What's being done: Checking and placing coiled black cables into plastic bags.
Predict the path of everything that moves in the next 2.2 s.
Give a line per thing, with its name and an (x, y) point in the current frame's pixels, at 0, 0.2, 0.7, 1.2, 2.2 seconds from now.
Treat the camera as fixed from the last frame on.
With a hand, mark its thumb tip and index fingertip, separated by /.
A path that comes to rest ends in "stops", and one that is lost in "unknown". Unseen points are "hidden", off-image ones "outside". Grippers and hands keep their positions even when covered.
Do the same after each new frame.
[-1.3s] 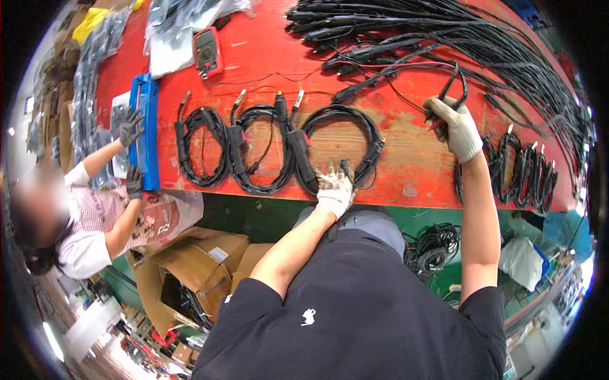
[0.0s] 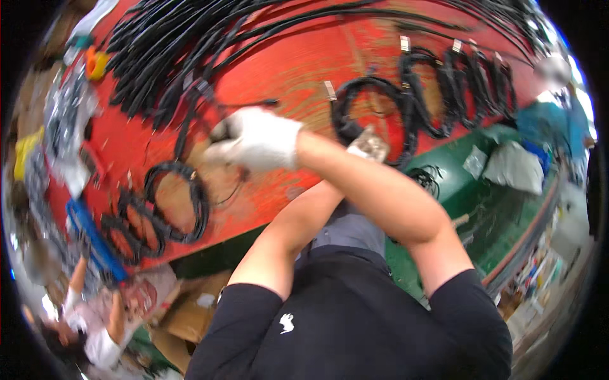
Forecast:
red and black multimeter test probes: (209, 119) (231, 99) (209, 95) (234, 86) (229, 105)
coiled black welding torch cable: (373, 122) (348, 135) (232, 187) (234, 183) (207, 184)
left hand: (387, 165)/(390, 150) (363, 158)/(366, 155) (261, 208)/(263, 191) (231, 128)/(218, 123) (227, 153)/(227, 143)
right hand: (207, 160)/(224, 163) (216, 122)/(233, 129) (199, 115)/(213, 117) (219, 100)/(232, 105) (212, 117)/(218, 119)

